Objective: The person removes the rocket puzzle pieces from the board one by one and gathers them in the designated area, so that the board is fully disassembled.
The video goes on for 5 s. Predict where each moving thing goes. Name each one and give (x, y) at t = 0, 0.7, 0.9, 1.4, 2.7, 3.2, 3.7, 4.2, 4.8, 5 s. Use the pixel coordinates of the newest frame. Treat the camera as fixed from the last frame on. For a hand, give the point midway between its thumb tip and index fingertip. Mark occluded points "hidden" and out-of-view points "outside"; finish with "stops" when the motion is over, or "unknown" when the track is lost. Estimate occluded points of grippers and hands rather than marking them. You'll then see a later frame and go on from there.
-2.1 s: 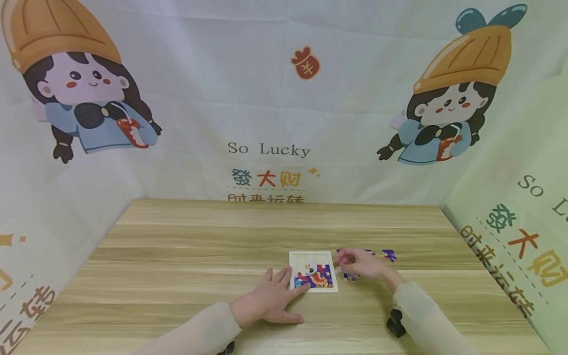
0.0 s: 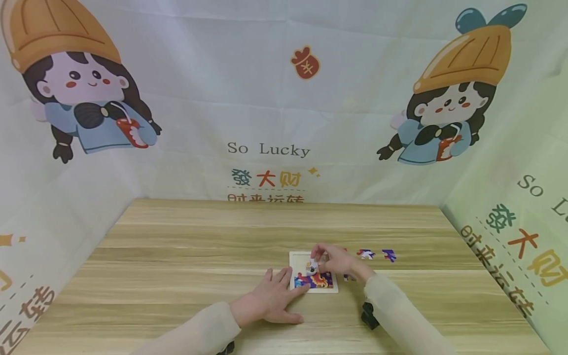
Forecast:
white rocket window puzzle piece: (312, 267) (320, 266) (328, 267) (350, 270) (374, 275) stops
right hand: (306, 259) (312, 252) (321, 253) (341, 257) (362, 260) (348, 261) (332, 265) (317, 265) stops

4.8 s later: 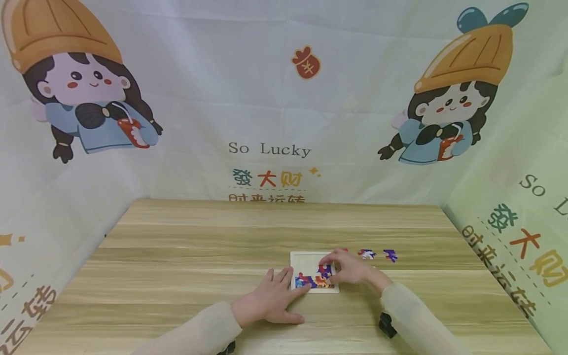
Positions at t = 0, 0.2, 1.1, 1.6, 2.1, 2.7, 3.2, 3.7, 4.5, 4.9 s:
purple and red puzzle piece: (325, 270) (325, 270) (327, 272) (327, 270) (330, 265) (354, 261) (375, 264) (394, 269) (398, 273) (399, 274)
right hand: (314, 266) (315, 267) (316, 266) (317, 263) (318, 257) (343, 254) (361, 256) (379, 260) (384, 264) (383, 264)

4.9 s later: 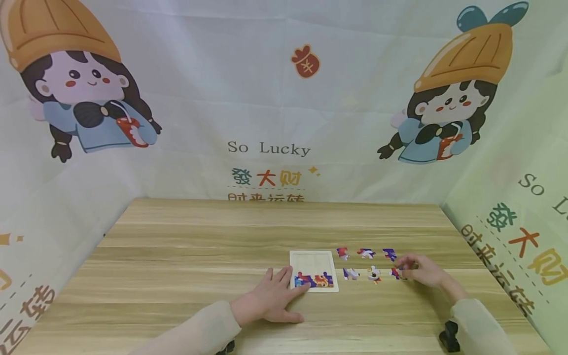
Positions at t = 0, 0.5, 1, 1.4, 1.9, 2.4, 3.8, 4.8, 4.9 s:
blue corner puzzle piece: (300, 279) (300, 279) (300, 279) (300, 279) (300, 279) (300, 279) (301, 278) (303, 272) (307, 270)
right hand: (382, 263) (363, 256) (338, 256) (320, 255) (304, 255) (296, 262) (294, 266) (297, 258) (300, 256)

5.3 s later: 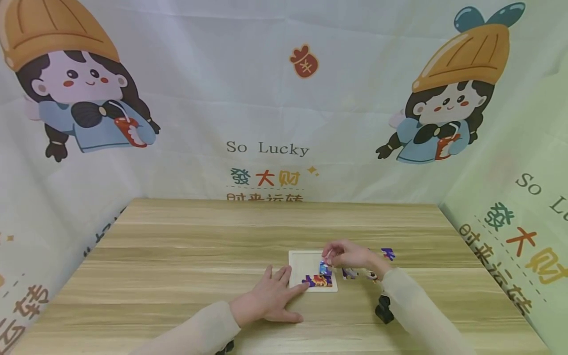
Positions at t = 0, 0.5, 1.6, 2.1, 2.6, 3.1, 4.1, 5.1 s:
blue corner puzzle piece: (325, 267) (346, 282) (355, 299) stops
right hand: (316, 255) (335, 266) (343, 282) (333, 271) (315, 269) (311, 271) stops

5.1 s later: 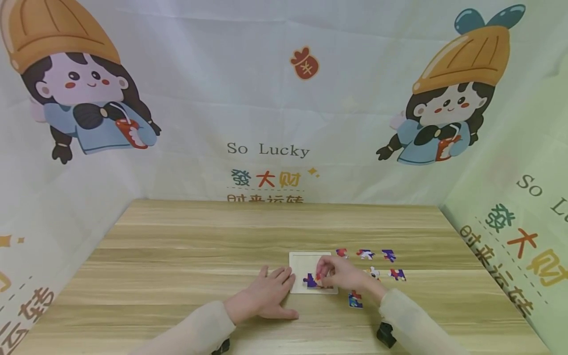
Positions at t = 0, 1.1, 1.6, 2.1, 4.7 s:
purple and orange edge puzzle piece: (313, 281) (358, 276) (372, 280) (378, 290) hidden
right hand: (309, 272) (349, 267) (364, 269) (371, 279) (316, 273)

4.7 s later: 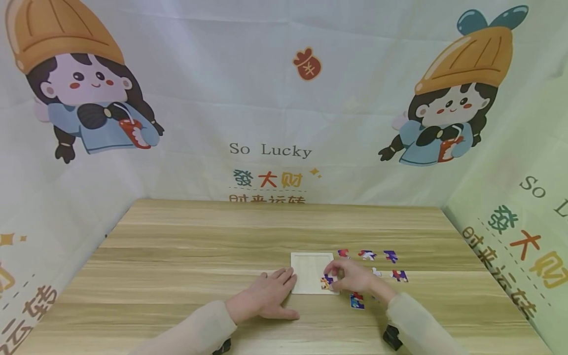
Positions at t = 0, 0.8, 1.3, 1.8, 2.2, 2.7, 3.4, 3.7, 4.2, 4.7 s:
orange flame corner puzzle piece: (327, 282) (326, 282) (325, 283) (325, 283) (327, 282) (348, 278) (380, 281) (391, 285) (408, 292) (408, 293)
right hand: (317, 273) (318, 274) (317, 273) (317, 271) (319, 270) (337, 265) (367, 268) (379, 270) (392, 277) (390, 278)

